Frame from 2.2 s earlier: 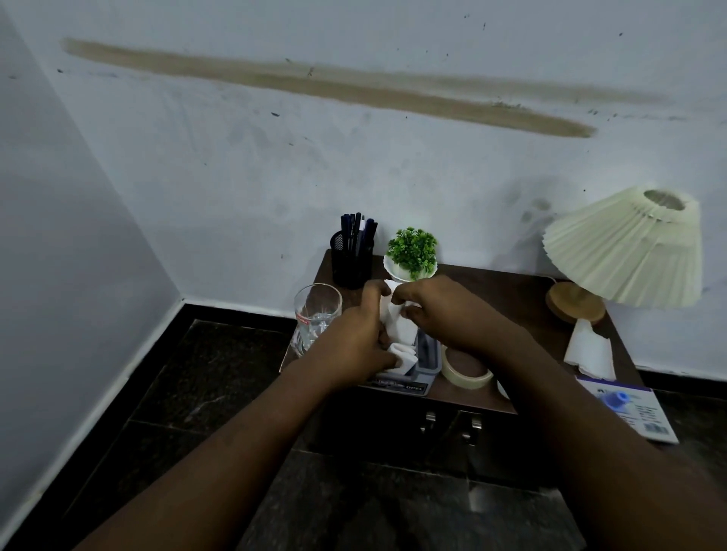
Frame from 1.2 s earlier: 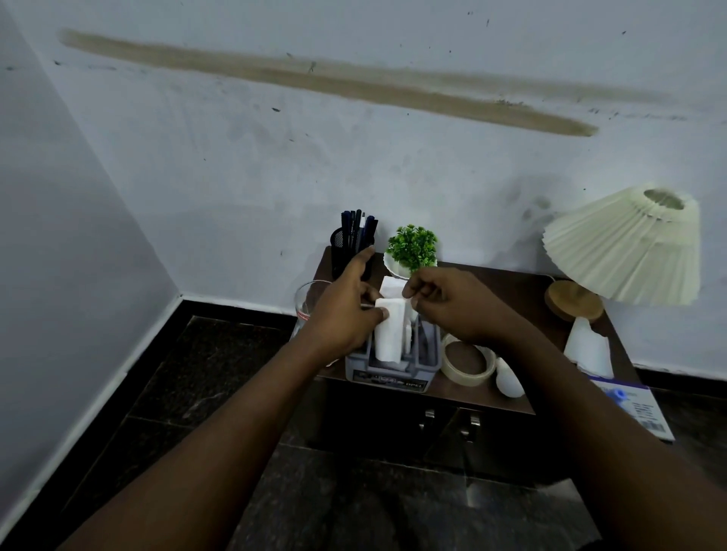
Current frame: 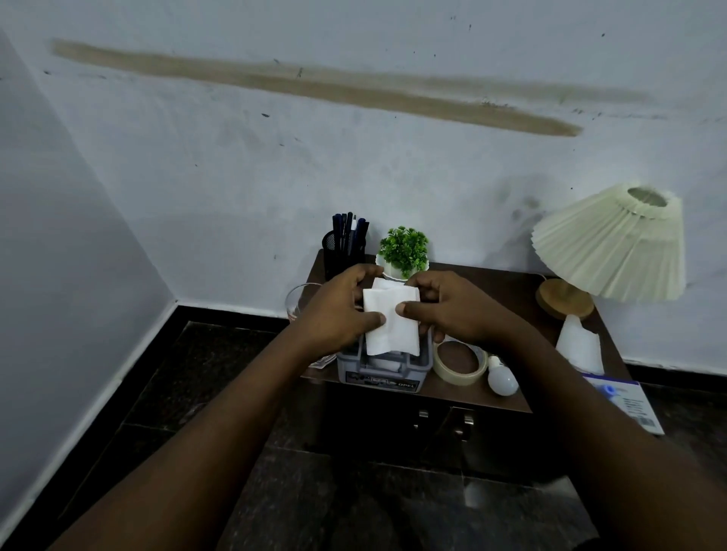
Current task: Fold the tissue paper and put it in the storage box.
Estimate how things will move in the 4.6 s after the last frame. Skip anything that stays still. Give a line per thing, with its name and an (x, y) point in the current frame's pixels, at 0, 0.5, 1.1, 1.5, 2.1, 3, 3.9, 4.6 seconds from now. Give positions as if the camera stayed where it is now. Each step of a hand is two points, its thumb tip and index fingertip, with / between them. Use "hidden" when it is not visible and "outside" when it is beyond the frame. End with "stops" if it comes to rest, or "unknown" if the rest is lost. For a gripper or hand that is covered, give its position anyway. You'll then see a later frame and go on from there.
white folded tissue: (392, 320) (395, 298) (404, 298) (449, 306) (417, 332) (421, 340) stops
white tissue sheet: (579, 344) (579, 344) (579, 344) (579, 344) (579, 344) (576, 326) (405, 290) (368, 289)
left hand: (382, 318)/(381, 271) (379, 310)/(376, 268) (382, 311)/(384, 277) (411, 297)/(414, 286) (420, 272)/(418, 302) (432, 276)/(442, 286) (389, 289)/(384, 275) (358, 277)/(353, 259)
right hand: (401, 306)/(398, 298) (408, 286)/(415, 293) (416, 284)/(424, 290) (464, 293)/(471, 301) (419, 325)/(444, 342) (553, 355)/(565, 337) (414, 300)/(407, 261) (396, 288)/(393, 268)

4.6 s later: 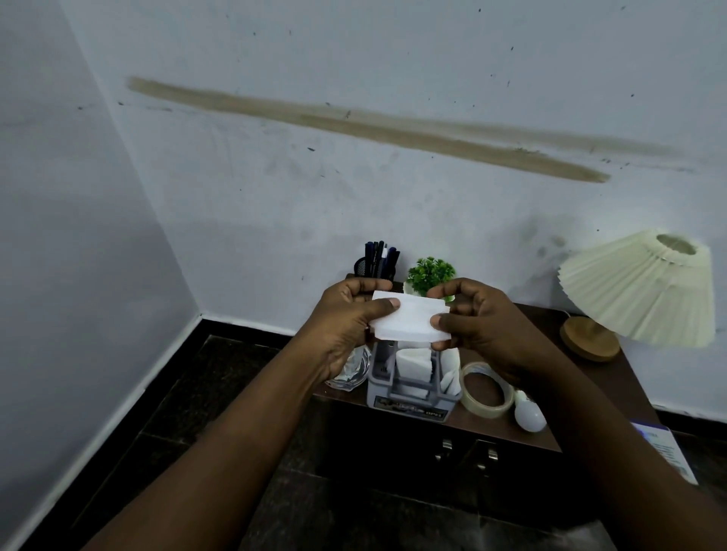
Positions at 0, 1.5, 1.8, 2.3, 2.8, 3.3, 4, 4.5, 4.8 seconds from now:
white tissue sheet: (409, 317) (433, 334) (430, 326) (437, 324) (441, 320) (458, 323) (451, 319) (445, 329) (446, 330)
left hand: (397, 305)/(392, 288) (429, 339)/(426, 310) (426, 331)/(418, 305) (411, 306)/(411, 307) (418, 313)/(411, 300) (460, 368)/(446, 319) (430, 300)/(432, 307) (419, 299)/(418, 291) (424, 302)/(415, 287)
right hand: (433, 318)/(430, 299) (442, 314)/(438, 310) (458, 292)/(443, 300) (450, 304)/(456, 306) (450, 306)/(451, 308) (454, 301)/(453, 306) (477, 263)/(454, 284) (453, 305)/(437, 303) (445, 313)/(434, 306)

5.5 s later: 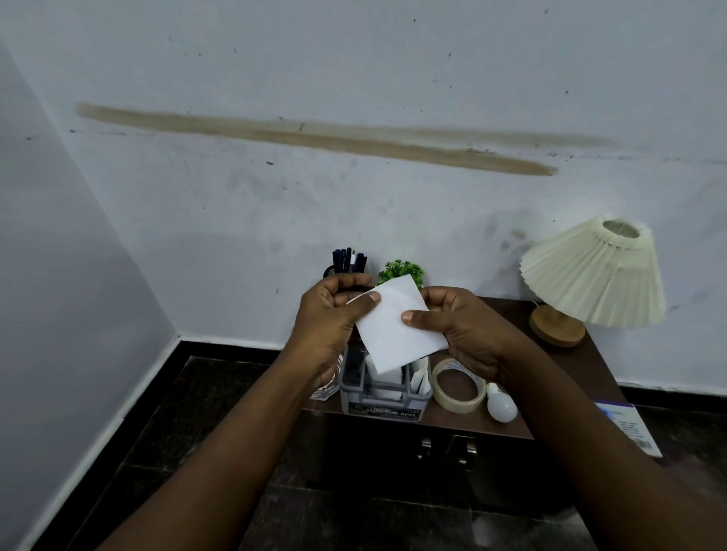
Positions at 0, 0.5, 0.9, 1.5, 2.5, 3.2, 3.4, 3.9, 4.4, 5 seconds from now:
white tissue sheet: (398, 324) (400, 304) (407, 325) (401, 321) (413, 320) (383, 348) (383, 349) (384, 351) (382, 349) (391, 336)
left hand: (376, 295)/(368, 279) (379, 306)/(373, 287) (386, 316)/(386, 304) (374, 312)/(379, 302) (372, 376)/(382, 356) (369, 371)/(381, 367) (369, 365)/(370, 360) (373, 361)/(377, 351) (373, 359)/(378, 341) (380, 355)/(379, 339)
right hand: (404, 315)/(398, 303) (419, 301)/(418, 290) (422, 325)/(405, 293) (428, 314)/(415, 312) (434, 306)/(424, 305) (389, 335)/(378, 338) (391, 342)/(376, 340) (386, 352)/(379, 344) (397, 341)/(378, 339) (419, 336)/(408, 334)

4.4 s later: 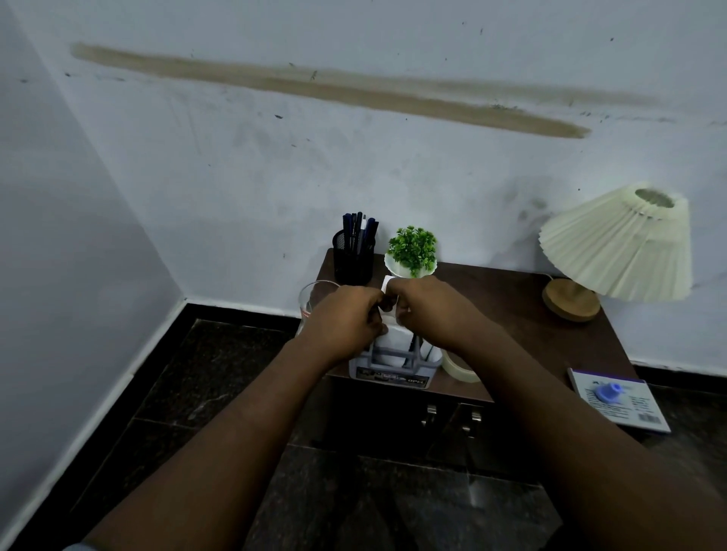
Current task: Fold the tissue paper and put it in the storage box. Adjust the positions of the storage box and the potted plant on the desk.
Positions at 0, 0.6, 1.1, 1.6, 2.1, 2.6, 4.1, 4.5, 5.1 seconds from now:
white tissue sheet: (392, 316) (493, 233) stops
grey plastic storage box: (395, 361) (395, 361) (395, 361) (398, 357) (419, 317) (487, 289) (489, 275) stops
left hand: (383, 325)/(389, 307) (390, 321)/(389, 305) (391, 312)/(381, 309) (357, 327)/(347, 331) (377, 295)/(364, 308) (449, 293)/(463, 279) (455, 305)/(461, 274) (459, 306)/(469, 275) (460, 301)/(470, 277)
right hand: (408, 308)/(389, 305) (431, 304)/(420, 301) (451, 327)/(458, 348) (439, 346)/(444, 364) (462, 308)/(469, 324) (533, 283)/(539, 305) (527, 274)/(510, 273) (534, 279)/(519, 282) (566, 310)/(574, 309)

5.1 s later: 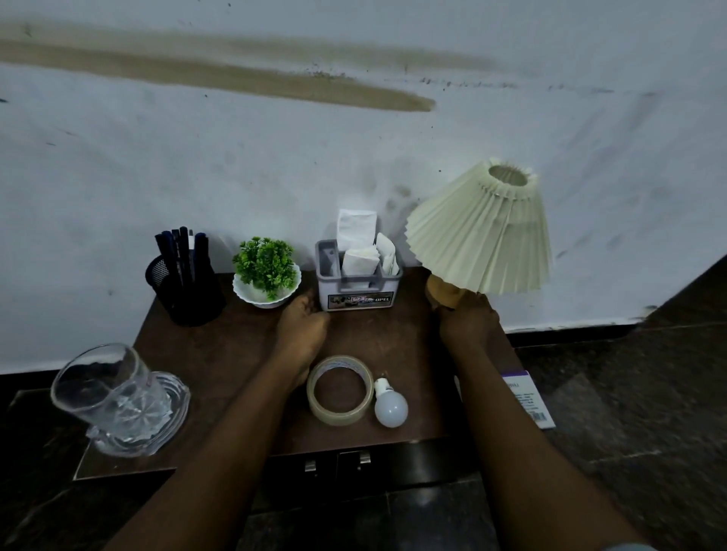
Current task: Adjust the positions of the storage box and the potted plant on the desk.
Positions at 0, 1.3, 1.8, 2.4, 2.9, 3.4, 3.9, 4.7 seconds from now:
roll of tape: (340, 390) (340, 390) (340, 390) (340, 390) (340, 390) (340, 390) (293, 388) (241, 400)
white light bulb: (390, 404) (390, 404) (390, 404) (390, 404) (390, 404) (390, 404) (357, 358) hidden
left hand: (329, 321)/(338, 289) (249, 322)/(246, 316) (258, 329)/(265, 302) (224, 323)/(218, 305) (228, 319)/(215, 304) (324, 359)/(322, 338) (302, 422)/(283, 358) (383, 388)/(353, 312)
right hand: (448, 306)/(457, 302) (308, 316)/(308, 318) (285, 329)/(269, 300) (291, 309)/(287, 306) (302, 305)/(296, 301) (383, 365)/(389, 357) (349, 373)/(366, 353) (479, 350)/(491, 328)

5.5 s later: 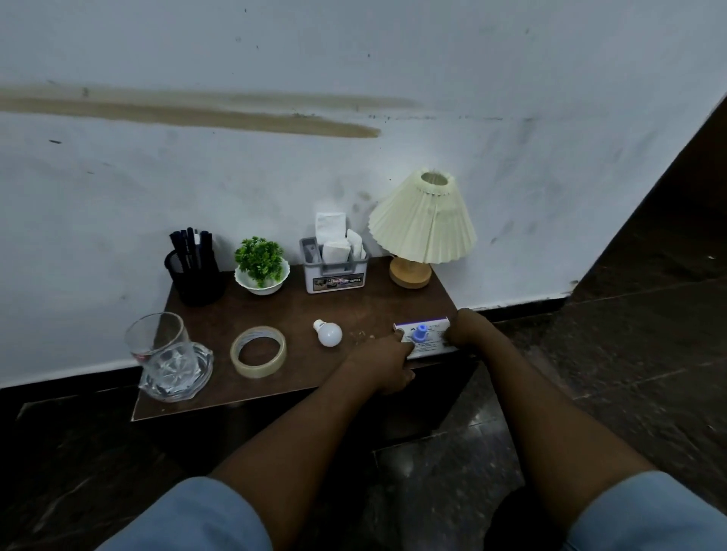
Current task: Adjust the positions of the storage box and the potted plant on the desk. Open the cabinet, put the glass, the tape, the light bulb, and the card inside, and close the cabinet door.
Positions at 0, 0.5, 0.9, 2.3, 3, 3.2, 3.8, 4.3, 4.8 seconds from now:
white card pack with blue knob: (426, 339) (390, 332) (386, 341) stops
dark cabinet door with metal latch: (216, 437) (216, 437) (216, 437) (251, 452) (204, 476) (187, 483) (166, 503) (124, 527) (163, 527)
left hand: (413, 370)/(408, 345) (377, 363)/(365, 346) (332, 350)/(328, 339) (284, 464)/(304, 406) (236, 461)/(244, 439) (233, 459)/(233, 418) (179, 491)/(142, 452) (141, 521)/(159, 499) (191, 446)/(191, 428)
right hand: (446, 338)/(454, 330) (412, 334)/(420, 331) (373, 332)/(374, 325) (299, 482)/(312, 464) (252, 488)/(267, 480) (218, 525)/(237, 508) outside/(163, 496) outside/(138, 521) (217, 493)/(257, 453)

